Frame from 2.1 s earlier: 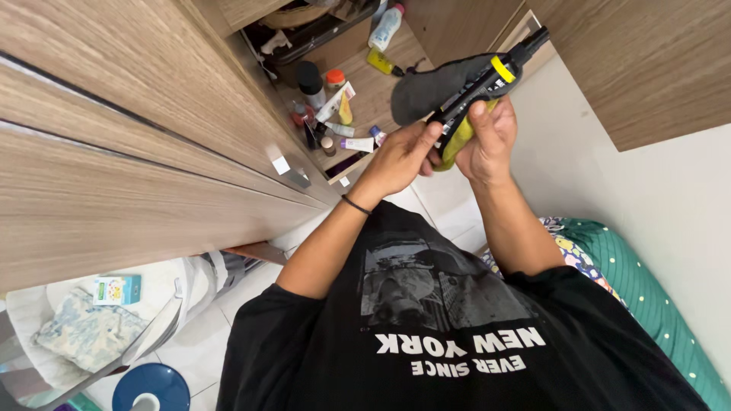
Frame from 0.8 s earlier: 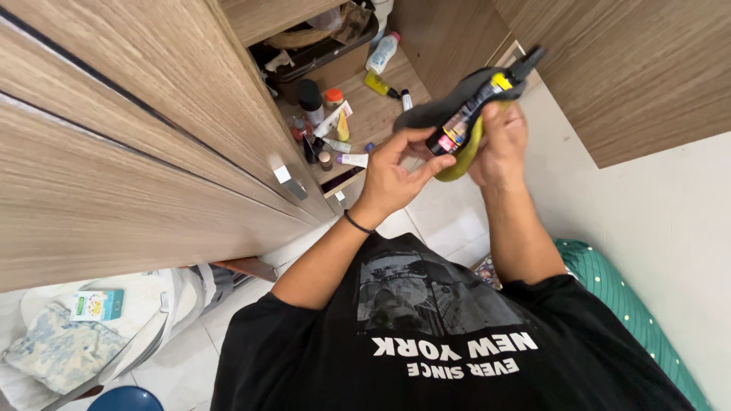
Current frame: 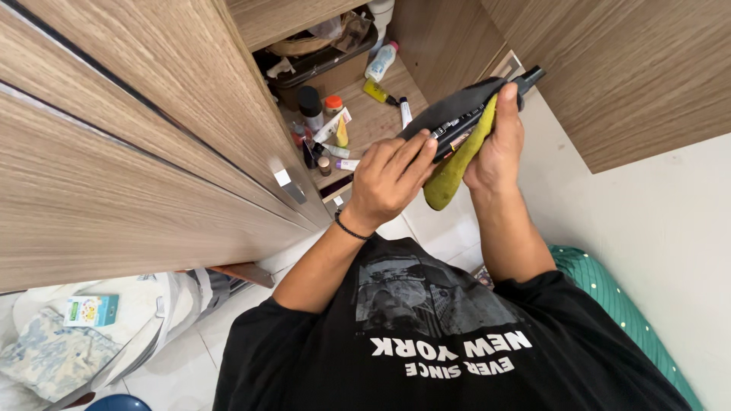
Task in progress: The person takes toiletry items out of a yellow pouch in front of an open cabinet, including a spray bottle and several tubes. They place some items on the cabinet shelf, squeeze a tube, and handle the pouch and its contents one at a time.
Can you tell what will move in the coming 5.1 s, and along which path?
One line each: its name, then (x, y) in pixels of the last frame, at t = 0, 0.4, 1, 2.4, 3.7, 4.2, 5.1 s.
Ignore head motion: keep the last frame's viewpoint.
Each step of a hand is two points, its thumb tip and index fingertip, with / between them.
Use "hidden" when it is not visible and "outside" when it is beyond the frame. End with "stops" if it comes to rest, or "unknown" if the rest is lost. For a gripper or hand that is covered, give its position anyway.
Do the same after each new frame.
black spray bottle with yellow band: (474, 120) (489, 96) (437, 100) (411, 136) (466, 137) (456, 115) (452, 129)
yellow and grey cloth pouch: (463, 139) (448, 142) (452, 125) (503, 116) (497, 127) (471, 129) (475, 125)
left hand: (433, 162)/(431, 136) (446, 168)/(431, 157) (452, 118)/(429, 98) (402, 105)/(413, 103) (439, 170)/(439, 144) (422, 146)/(411, 111) (431, 162)/(415, 122)
right hand: (515, 93)/(476, 94) (464, 119)/(457, 112) (435, 117)/(460, 97) (575, 136)/(554, 96) (513, 119)/(512, 94) (512, 89)/(494, 76) (503, 107)/(493, 86)

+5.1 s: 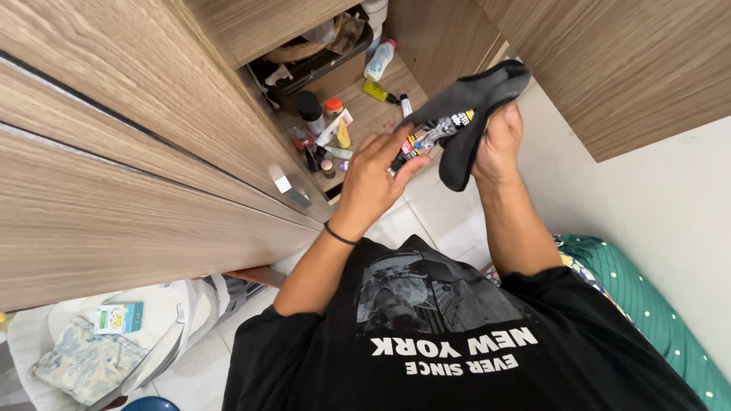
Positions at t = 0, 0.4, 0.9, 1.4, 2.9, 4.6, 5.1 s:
black spray bottle with yellow band: (449, 127) (442, 136) (447, 127) (447, 136) (434, 116) hidden hidden
yellow and grey cloth pouch: (474, 120) (475, 124) (468, 122) (481, 136) (440, 155) (494, 187) (480, 174)
left hand: (429, 161)/(410, 122) (398, 128)/(415, 154) (417, 161)/(429, 138) (416, 154)/(415, 128) (423, 86)/(429, 73) outside outside/(606, 362)
right hand: (500, 100)/(489, 79) (504, 105)/(484, 87) (496, 86)/(475, 80) (528, 94)/(498, 87) (446, 154)/(443, 130) (531, 145)/(532, 134) (511, 144)/(512, 133)

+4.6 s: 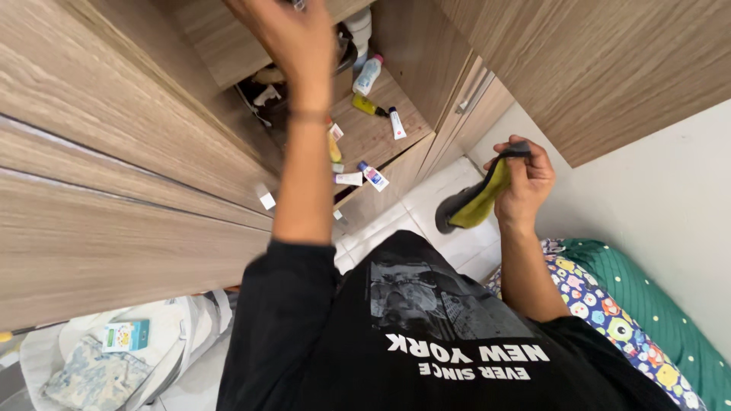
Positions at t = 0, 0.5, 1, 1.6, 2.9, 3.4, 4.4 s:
yellow and grey cloth pouch: (480, 194) (465, 182) (450, 193) (474, 155) (455, 151) (449, 161) (441, 179)
white tube with blue cap: (373, 176) (373, 176) (373, 176) (380, 180) (425, 150) (409, 154) (452, 136)
left hand: outside outside/(567, 375) (468, 401)/(491, 337) (377, 185)/(378, 173) (439, 166)/(430, 151) (435, 163)/(421, 160) (431, 172)/(433, 145)
right hand: (514, 152)/(514, 141) (493, 151)/(494, 141) (478, 156)/(479, 146) (521, 154)/(527, 138) (467, 145)/(475, 121) (459, 180)/(453, 171) (462, 163)/(469, 146)

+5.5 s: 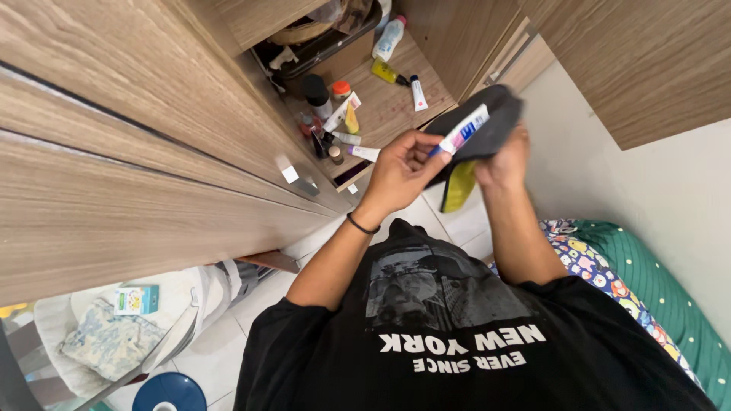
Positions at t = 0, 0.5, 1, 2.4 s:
yellow and grey cloth pouch: (477, 137) (428, 142) (467, 138) (470, 183)
left hand: (442, 156)/(441, 143) (429, 143)/(441, 153) (426, 143)/(440, 152) (452, 148)/(455, 147)
right hand: (507, 109)/(498, 102) (458, 152)/(451, 142) (479, 109)/(471, 102) (476, 151)/(469, 146)

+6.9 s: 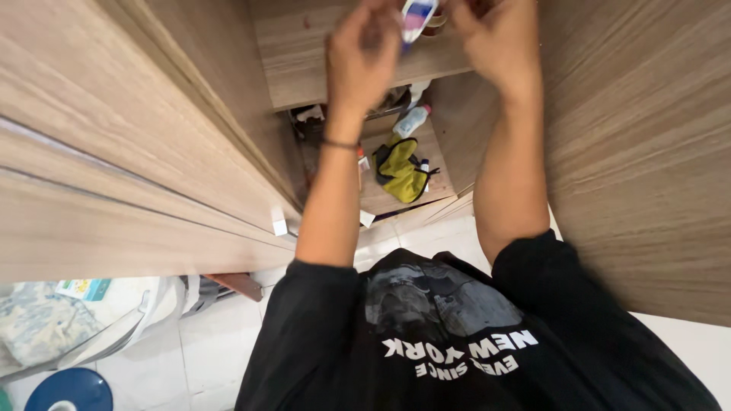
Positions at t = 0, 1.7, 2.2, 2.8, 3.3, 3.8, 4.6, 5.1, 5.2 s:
yellow and grey cloth pouch: (402, 170) (402, 170) (402, 170) (402, 170) (402, 170) (402, 170) (396, 171) (412, 194) (393, 234)
yellow tube with green cap: hidden (343, 170) (343, 170) hidden hidden (399, 241) (353, 218) (340, 227) (348, 232)
left hand: (388, 18)/(381, 1) (341, 46)/(324, 27) (339, 46)/(321, 26) (366, 153)/(368, 139) (348, 203)/(346, 188) (399, 258)/(396, 243) (348, 230)/(354, 214) (340, 240)/(344, 220) (348, 246)/(353, 225)

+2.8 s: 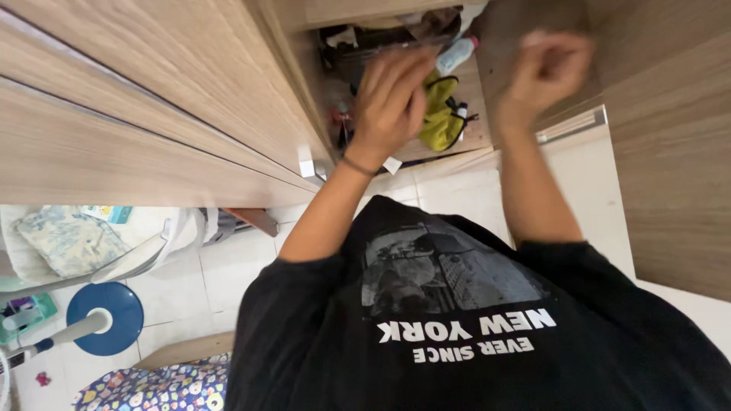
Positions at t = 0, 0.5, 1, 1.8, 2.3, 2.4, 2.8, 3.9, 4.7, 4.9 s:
yellow and grey cloth pouch: (441, 114) (441, 114) (441, 114) (431, 110) (447, 138) (420, 179) (461, 224) (447, 187) (509, 212) (466, 211)
yellow tube with green cap: hidden hidden (429, 188) (386, 156) (371, 165) (379, 172) (381, 203) (436, 237) (391, 206) (406, 221)
white tube with red lettering: hidden (382, 126) (368, 129) stops
left hand: (414, 81)/(422, 63) (382, 139)/(383, 121) (426, 205)/(423, 189) (377, 169)/(384, 153) (367, 178)/(374, 158) (375, 186)/(383, 164) (356, 195)/(385, 189) (427, 214)/(443, 212) (387, 206)/(398, 186) (386, 218)/(406, 194)
right hand: (539, 34)/(550, 40) (390, 146)/(385, 133) (449, 171)/(450, 168) (435, 122)/(434, 111) (512, 141)/(469, 125) (448, 179)/(439, 162) (481, 253)/(478, 225) (450, 241)/(454, 235) (527, 239)/(535, 219) (437, 265)/(444, 252)

